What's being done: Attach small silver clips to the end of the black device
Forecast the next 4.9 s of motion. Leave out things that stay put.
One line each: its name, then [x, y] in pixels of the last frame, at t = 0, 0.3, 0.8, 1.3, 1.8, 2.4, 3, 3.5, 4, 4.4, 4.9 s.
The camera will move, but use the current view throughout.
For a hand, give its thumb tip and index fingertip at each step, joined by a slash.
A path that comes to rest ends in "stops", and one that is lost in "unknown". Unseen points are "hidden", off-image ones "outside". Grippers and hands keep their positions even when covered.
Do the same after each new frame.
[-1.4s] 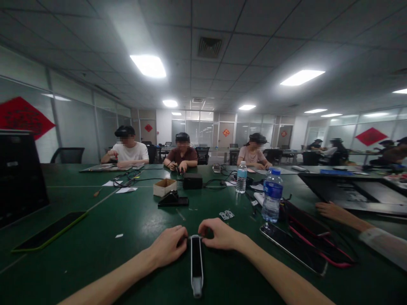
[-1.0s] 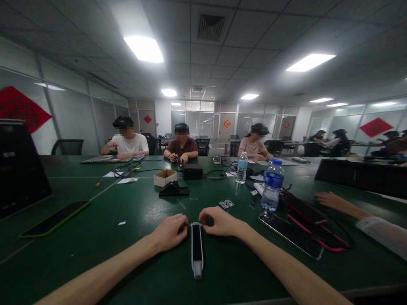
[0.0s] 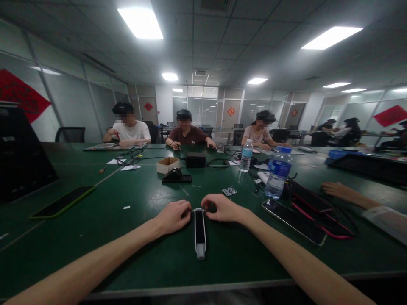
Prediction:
small silver hinge bracket: [227, 192] [227, 192] [227, 192] [227, 192] [227, 192] [227, 192] [227, 192] [227, 192] [226, 192] [226, 193] [209, 193]
left hand: [189, 214]/[190, 215] [189, 214]/[190, 214] [190, 214]/[190, 214] [189, 214]/[190, 215] [189, 214]/[190, 214] [188, 215]/[189, 216] [189, 214]/[190, 215] [190, 213]/[190, 215] [187, 215]/[189, 215] [184, 210]/[185, 208] [190, 203]/[187, 205]
right hand: [207, 215]/[203, 209] [207, 215]/[206, 208] [207, 215]/[207, 212] [206, 215]/[206, 211] [206, 215]/[206, 212] [203, 214]/[203, 213] [231, 191]/[228, 192] [231, 199]/[229, 199] [229, 189]/[230, 189] [230, 188]/[230, 191] [213, 189]/[213, 191]

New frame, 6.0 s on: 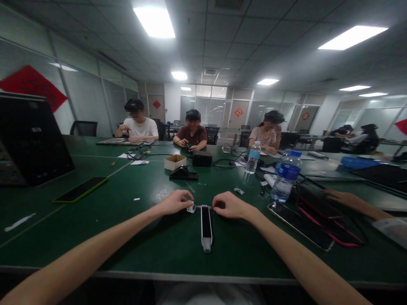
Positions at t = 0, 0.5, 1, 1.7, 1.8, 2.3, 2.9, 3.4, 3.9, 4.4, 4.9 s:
small silver hinge bracket: [239, 191] [239, 191] [232, 192] [224, 193] [213, 203] [210, 207] [212, 208] [213, 210] stops
left hand: [194, 204]/[193, 202] [195, 204]/[194, 206] [193, 209]/[195, 208] stops
right hand: [215, 209]/[214, 210] [214, 210]/[213, 211] [228, 191]/[228, 191] [224, 197]/[220, 194] [216, 208]/[211, 204] [210, 213]/[208, 206] [213, 210]/[209, 206] [217, 198]/[215, 196] [218, 199]/[214, 198] [221, 203]/[220, 204] [215, 209]/[212, 208]

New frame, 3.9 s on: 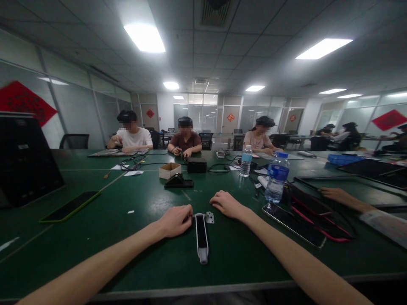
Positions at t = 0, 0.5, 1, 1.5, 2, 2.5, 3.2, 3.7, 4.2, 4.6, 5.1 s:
right hand: [214, 205]/[211, 205] [217, 209]/[216, 210] [211, 216]/[208, 216] [208, 221]/[208, 216] [209, 219]/[206, 214] [215, 210]/[211, 207] [235, 205]/[231, 205] [223, 202]/[222, 202] [200, 217]/[198, 217] stops

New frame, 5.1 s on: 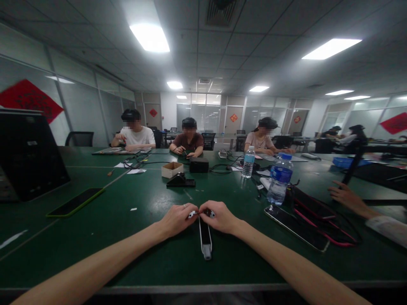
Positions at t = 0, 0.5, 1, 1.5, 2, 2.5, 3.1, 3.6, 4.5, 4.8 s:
right hand: [202, 216]/[200, 215] [210, 208]/[208, 209] [213, 214]/[212, 215] [212, 216]/[212, 215] [212, 216]/[212, 216] [212, 217]/[212, 216] [211, 217]/[212, 216] [211, 216]/[211, 215] [222, 205]/[219, 205] [227, 206]/[225, 204]

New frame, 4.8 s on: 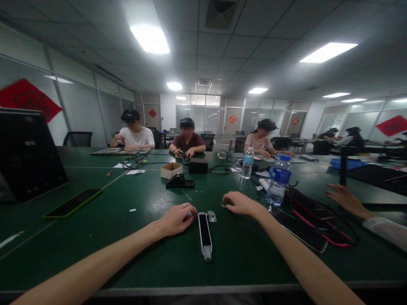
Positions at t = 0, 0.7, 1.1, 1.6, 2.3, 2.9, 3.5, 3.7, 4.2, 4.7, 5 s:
right hand: [226, 207]/[224, 205] [216, 213]/[215, 210] [212, 218]/[212, 215] [212, 218]/[211, 216] [212, 215]/[212, 215] [211, 214]/[211, 215] [211, 211]/[211, 213] [211, 210]/[211, 214] [210, 207]/[214, 215] [211, 207]/[213, 216] [217, 203]/[214, 206]

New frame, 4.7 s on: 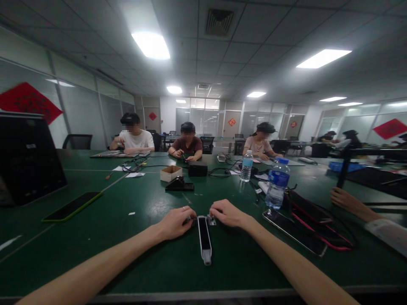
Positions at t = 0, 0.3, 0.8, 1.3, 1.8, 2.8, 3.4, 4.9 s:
right hand: [210, 210]/[212, 219] [216, 206]/[214, 210] [223, 208]/[217, 208] [209, 205]/[205, 205] [198, 214]/[197, 214] [214, 220]/[213, 219] stops

